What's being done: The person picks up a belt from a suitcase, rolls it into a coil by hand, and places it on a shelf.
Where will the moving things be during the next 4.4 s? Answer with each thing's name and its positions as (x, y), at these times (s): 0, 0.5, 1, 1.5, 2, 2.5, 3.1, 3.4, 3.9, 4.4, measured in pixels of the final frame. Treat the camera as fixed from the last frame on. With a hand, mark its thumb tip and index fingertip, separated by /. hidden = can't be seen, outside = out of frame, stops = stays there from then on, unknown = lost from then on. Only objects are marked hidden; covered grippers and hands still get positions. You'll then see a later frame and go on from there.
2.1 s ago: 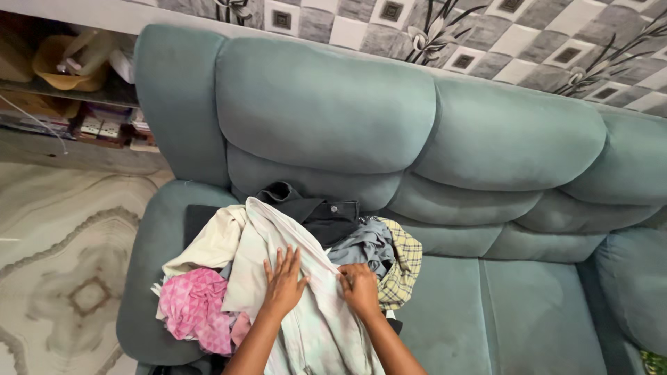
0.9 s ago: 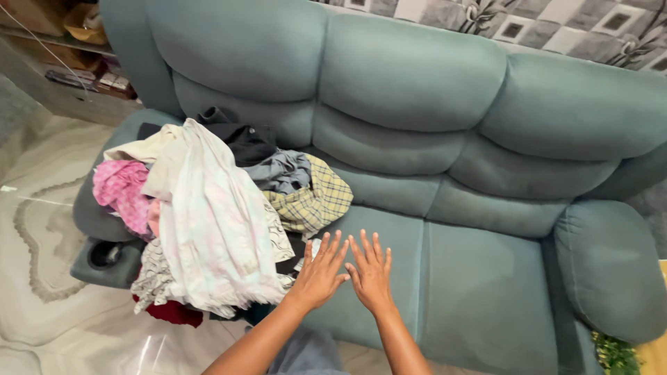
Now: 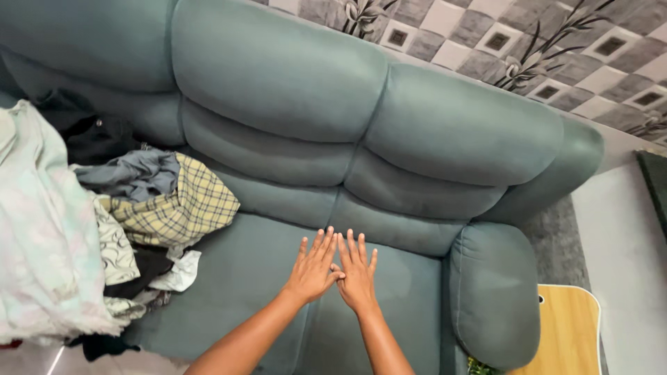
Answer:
wooden lap desk: (568, 333) (568, 333) (568, 333) (568, 333) (568, 333) outside outside outside outside (353, 324)
left hand: (345, 274)/(334, 235) (394, 321)/(374, 288) outside/(398, 360) outside outside outside outside outside outside outside/(227, 368)
right hand: (333, 264)/(340, 236) (380, 316)/(380, 285) outside/(401, 352) outside (543, 374)/(571, 360) (555, 374)/(564, 373) outside outside outside (395, 360)/(399, 353)

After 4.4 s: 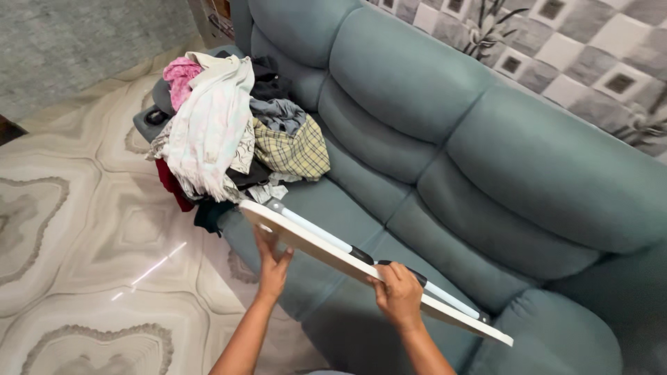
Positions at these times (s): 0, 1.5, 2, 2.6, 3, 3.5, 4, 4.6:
wooden lap desk: (360, 271) (321, 170) (284, 161) (247, 108) stops
left hand: (286, 246)/(261, 224) (233, 128)/(235, 121) (193, 107)/(192, 99) (251, 96)/(235, 81) (294, 130)/(286, 117) (365, 209)/(361, 190) (387, 252)/(384, 222) (369, 220)/(367, 193)
right hand: (370, 277)/(374, 270) (303, 140)/(300, 132) (270, 118)/(266, 109) (277, 61)/(278, 47) (329, 166)/(332, 160) (384, 240)/(387, 232) (401, 244)/(416, 228) (371, 216)/(392, 198)

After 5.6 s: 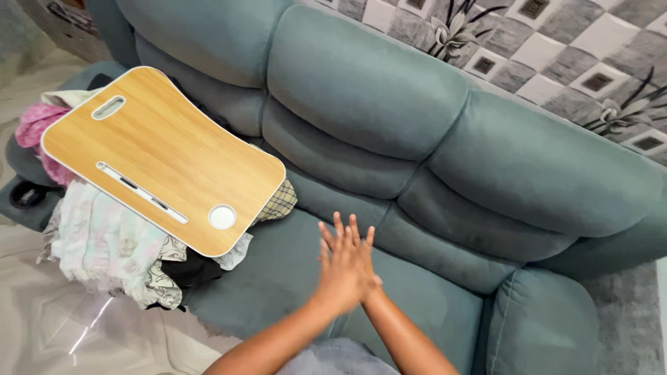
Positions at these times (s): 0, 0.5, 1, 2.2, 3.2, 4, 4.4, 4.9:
left hand: (379, 284)/(365, 236) (347, 216)/(325, 187) (360, 245)/(376, 223) (367, 251)/(383, 216) (390, 273)/(415, 242) (427, 326)/(468, 303) outside outside
right hand: (320, 259)/(324, 226) (323, 268)/(323, 236) (362, 250)/(354, 220) (382, 248)/(380, 216) (420, 270)/(427, 234) (455, 367)/(492, 339) outside outside

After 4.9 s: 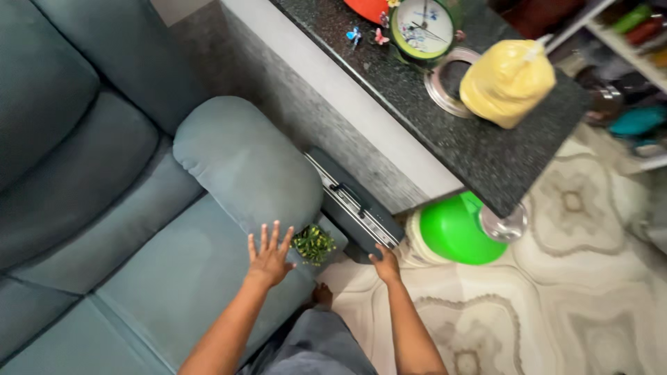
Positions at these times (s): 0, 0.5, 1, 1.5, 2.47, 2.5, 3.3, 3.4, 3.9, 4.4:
dark grey hard suitcase: (352, 206) (352, 206) (345, 197) (355, 210) (426, 301) (431, 307) outside outside (175, 356) (160, 355)
left hand: (293, 266)/(290, 228) (308, 232)/(303, 193) (294, 222)/(302, 200) (295, 221)/(305, 199) (353, 275)/(337, 237) (356, 276)/(339, 238) outside outside (96, 359)/(10, 365) (120, 366)/(26, 371)
right hand: (365, 250)/(373, 237) (356, 218)/(362, 205) (344, 201)/(351, 185) (343, 216)/(352, 208) (422, 306)/(432, 306) (425, 313)/(436, 312) outside outside outside/(136, 370) (275, 371)/(297, 347)

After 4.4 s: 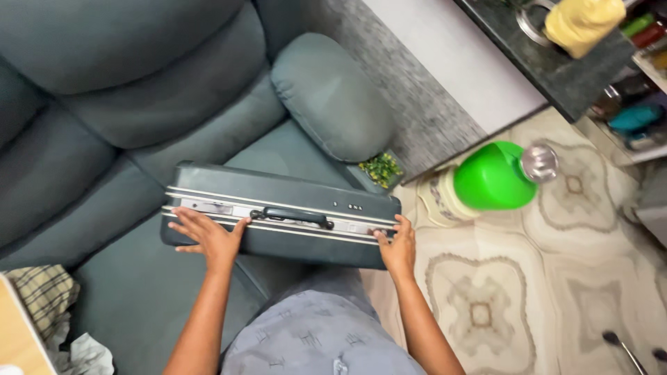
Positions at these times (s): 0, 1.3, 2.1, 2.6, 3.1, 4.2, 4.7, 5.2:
dark grey hard suitcase: (283, 217) (289, 217) (285, 222) (290, 229) (286, 244) (280, 246) (279, 264) (280, 257)
left hand: (252, 221)/(183, 210) (245, 216)/(189, 190) (224, 228)/(187, 197) (225, 228)/(190, 203) (266, 270)/(276, 261) (246, 276)/(224, 240) (160, 196)/(173, 196) (159, 180)/(168, 172)
right hand: (378, 234)/(397, 216) (352, 238)/(391, 216) (340, 226)/(358, 206) (339, 250)/(333, 233) (336, 267)/(335, 218) (331, 219)/(333, 179) (360, 232)/(351, 194) (368, 222)/(356, 182)

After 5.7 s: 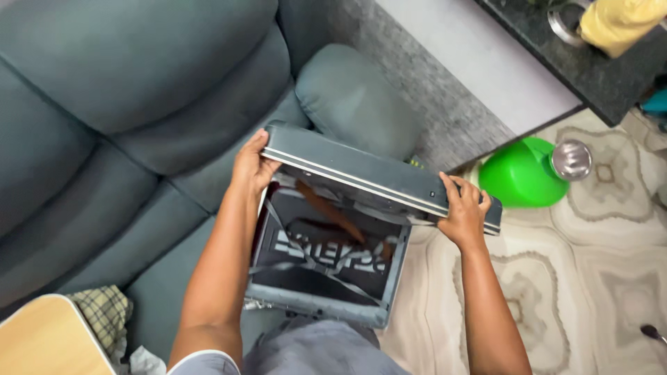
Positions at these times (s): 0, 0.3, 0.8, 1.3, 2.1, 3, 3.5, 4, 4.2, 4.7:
dark grey hard suitcase: (344, 229) (343, 205) (330, 197) (300, 194) (265, 190) (274, 197) stops
brown leather belt: (333, 221) (333, 221) (333, 221) (333, 221) (333, 221) (333, 221) (277, 243) (324, 353) outside outside
left hand: (261, 132)/(266, 126) (263, 95)/(271, 93) (251, 125)/(245, 114) (191, 149)/(181, 138) (146, 172)/(117, 165) (282, 274)/(268, 261) (269, 296)/(255, 283) (330, 300)/(329, 259) (336, 297)/(350, 294) outside
right hand: (445, 217)/(441, 175) (432, 167)/(433, 130) (429, 163)/(419, 123) (386, 146)/(363, 107) (297, 76)/(275, 38) (319, 258)/(310, 227) (325, 242)/(321, 236) (371, 276)/(371, 264) (556, 334)/(538, 312) outside

